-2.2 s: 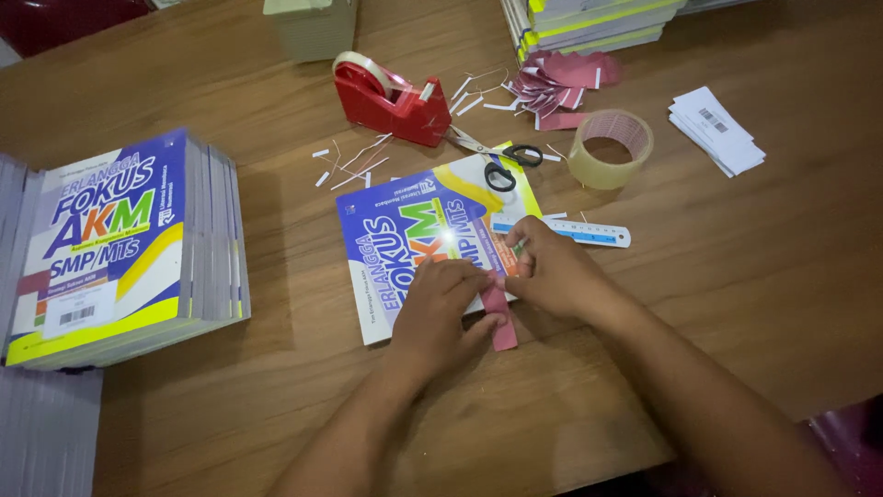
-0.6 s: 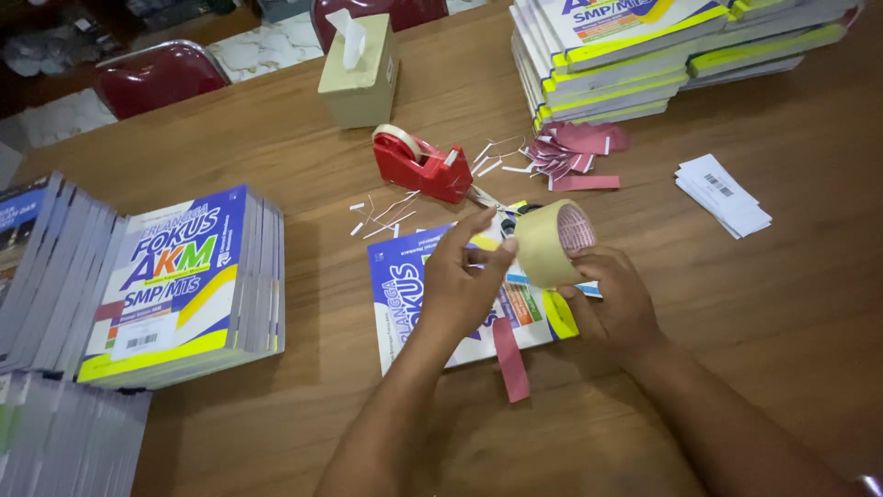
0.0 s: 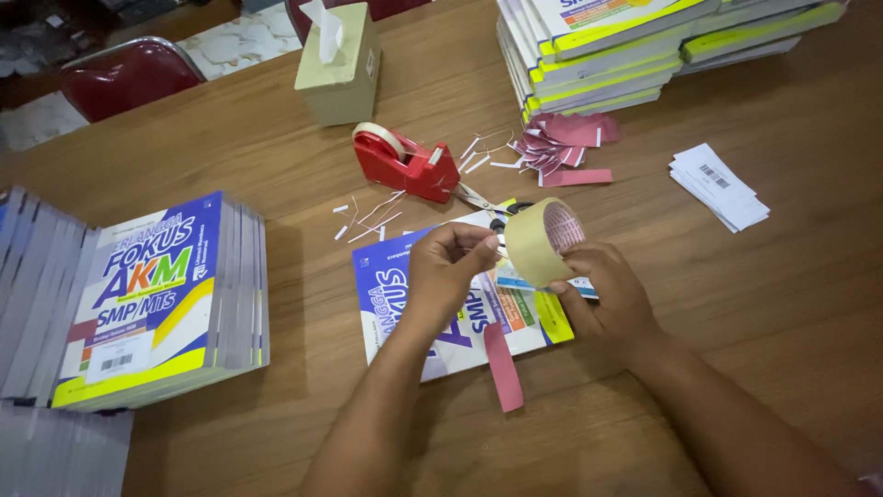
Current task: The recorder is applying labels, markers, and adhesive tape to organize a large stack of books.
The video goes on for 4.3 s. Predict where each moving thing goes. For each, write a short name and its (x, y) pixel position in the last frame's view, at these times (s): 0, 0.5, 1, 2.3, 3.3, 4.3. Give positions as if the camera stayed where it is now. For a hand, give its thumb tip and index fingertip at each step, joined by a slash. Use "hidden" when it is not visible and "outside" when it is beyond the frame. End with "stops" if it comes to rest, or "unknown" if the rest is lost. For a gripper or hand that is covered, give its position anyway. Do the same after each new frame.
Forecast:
roll of clear packing tape: (545, 242) (547, 240) (548, 242) (538, 463) (522, 417) (521, 415)
left hand: (493, 241)/(486, 232) (452, 236)/(429, 197) (524, 269)/(520, 259) (500, 348)/(501, 349) (486, 325)/(479, 327) (474, 322)/(478, 312)
right hand: (555, 280)/(567, 266) (557, 280)/(569, 265) (554, 286)/(566, 272) outside/(540, 451) (537, 463)/(524, 412) (525, 492)/(525, 421)

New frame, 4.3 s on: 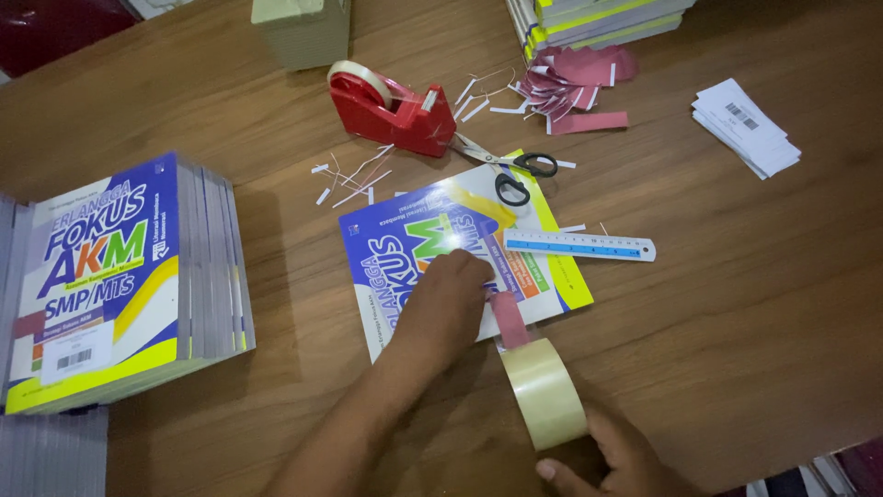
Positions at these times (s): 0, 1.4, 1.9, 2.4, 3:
Fokus AKM textbook: (464, 257) (464, 257) (464, 257) (463, 249) (528, 299)
roll of clear packing tape: (544, 393) hidden (550, 408) (539, 369) (641, 402)
pink paper strip: (509, 322) (515, 326) (513, 327) (506, 298) (564, 297)
left hand: (488, 296)/(492, 286) (500, 379)/(528, 323) (499, 384)/(468, 268) (457, 316)/(429, 301) (467, 336)/(397, 326)

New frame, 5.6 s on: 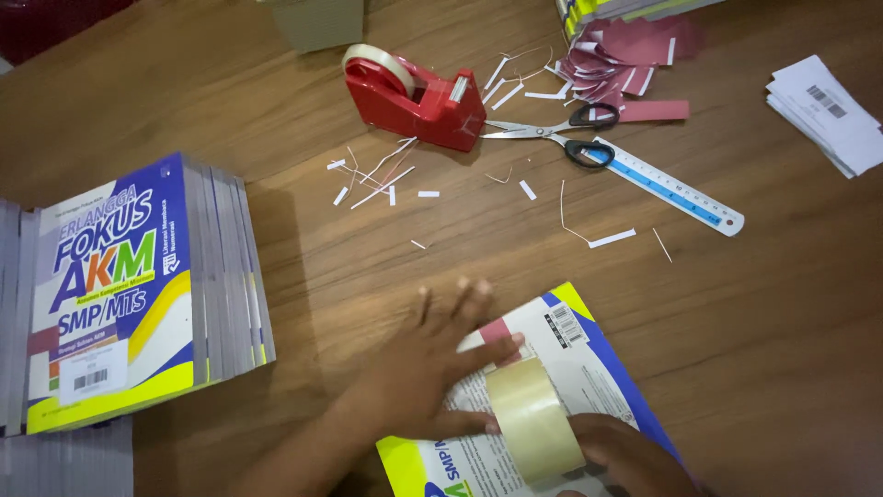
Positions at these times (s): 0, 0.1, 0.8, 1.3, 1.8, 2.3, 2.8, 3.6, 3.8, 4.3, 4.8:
Fokus AKM textbook: (531, 407) (533, 409) (534, 393) (608, 433) (594, 355) stops
roll of clear packing tape: hidden hidden (492, 340) (546, 383) (546, 351) (551, 357) (560, 368) (562, 387) stops
black-handled scissors: (559, 133) (559, 133) (559, 133) (559, 133) (559, 133) (559, 133) (559, 133) (586, 148) (572, 188) (575, 212) (614, 199)
pink paper strip: (498, 340) (497, 337) (429, 384) outside (571, 456) (566, 447) stops
left hand: (494, 433)/(517, 340) (493, 426)/(507, 326) (494, 445)/(412, 380) outside outside (405, 306)/(372, 299) (586, 466)/(568, 343) (521, 330)/(506, 264) (517, 258)/(490, 215) (528, 212)/(517, 210) (468, 192)/(401, 143)

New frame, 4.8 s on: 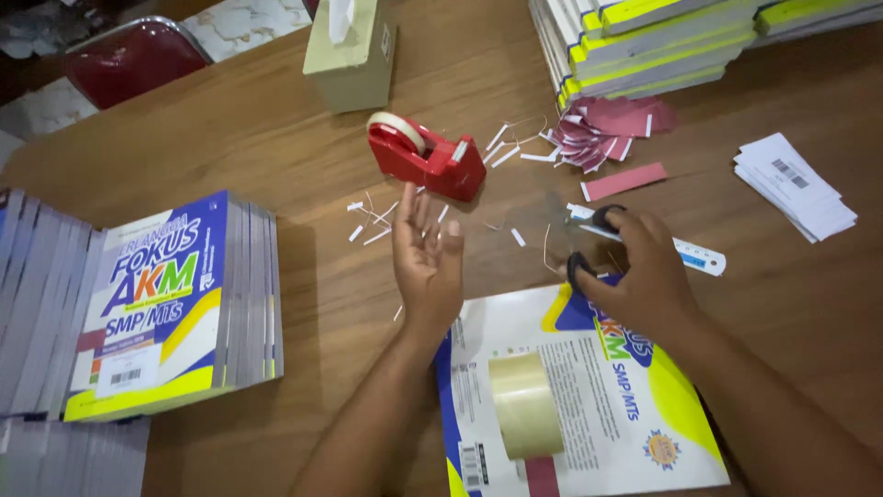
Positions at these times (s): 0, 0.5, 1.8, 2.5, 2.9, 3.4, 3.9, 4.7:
roll of clear packing tape: (524, 405) (520, 406) (508, 371) stops
black-handled scissors: (586, 246) (617, 268) (630, 455) (601, 448) (602, 445) (609, 446) stops
left hand: (458, 230)/(407, 188) (534, 471)/(516, 371) (515, 385)/(504, 333) (517, 386)/(506, 333) (516, 385)/(508, 334) (518, 385)/(506, 335) (515, 385)/(505, 335) (518, 397)/(508, 338)
right hand: (571, 283)/(604, 224) (598, 300)/(610, 252) outside/(671, 440) outside/(653, 435) outside/(663, 436) outside/(690, 439) (686, 464)/(700, 455) outside/(688, 450)

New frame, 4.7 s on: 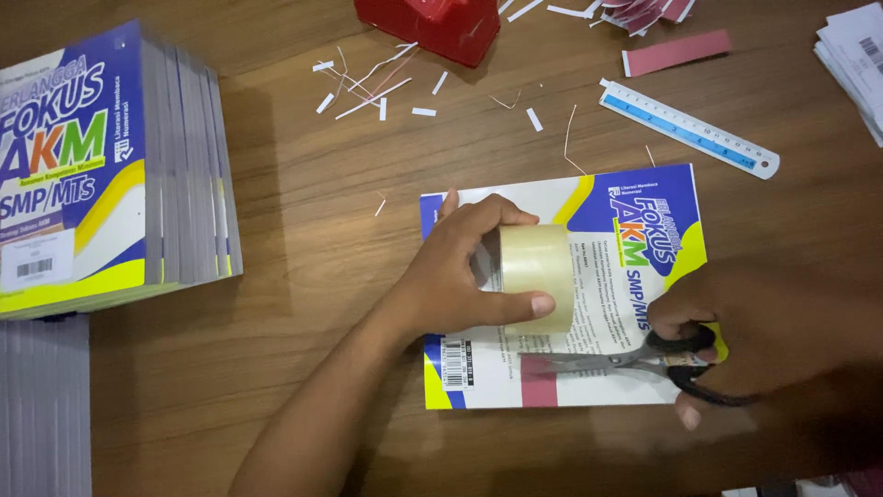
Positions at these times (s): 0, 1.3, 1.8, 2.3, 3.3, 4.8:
Fokus AKM textbook: (568, 291) (568, 291) (568, 291) (550, 305) (518, 256) (522, 264)
roll of clear packing tape: (534, 279) (527, 187) (504, 98) stops
black-handled scissors: (637, 360) (615, 105) (619, 111) (626, 113) (647, 104) (647, 104)
pink paper strip: (538, 382) (538, 382) (538, 382) (534, 418) (499, 353) hidden
left hand: (542, 308)/(531, 238) (561, 242)/(483, 91) (545, 146)/(505, 44) (525, 328)/(500, 242) (516, 419)/(484, 250) (571, 391)/(572, 325)
right hand: (685, 427)/(717, 362) (677, 161)/(671, 113) (673, 138)/(668, 110) (660, 156)/(671, 124) (515, 342)/(504, 287) (684, 166)/(678, 168)

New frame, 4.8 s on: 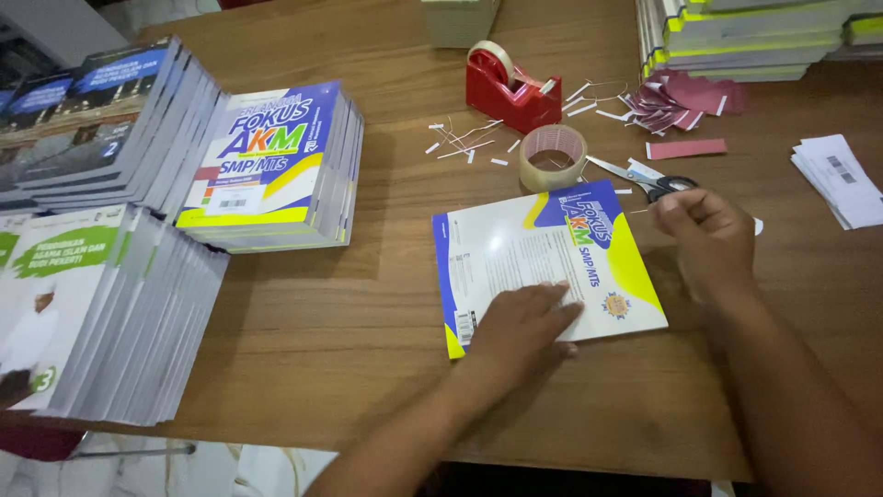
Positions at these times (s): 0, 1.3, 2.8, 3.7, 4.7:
Fokus AKM textbook: (546, 269) (545, 306) (545, 320) stops
stack of white barcode labels: (839, 179) (839, 179) (839, 179) (839, 179) (852, 149)
left hand: (570, 362)/(577, 308) (463, 305)/(467, 283) (492, 247)/(480, 217) (457, 158)/(452, 146) (693, 202)/(695, 161)
right hand: (667, 213)/(663, 214) (606, 241)/(598, 242) (581, 177)/(573, 169) (526, 323)/(528, 263) (812, 194)/(820, 179)

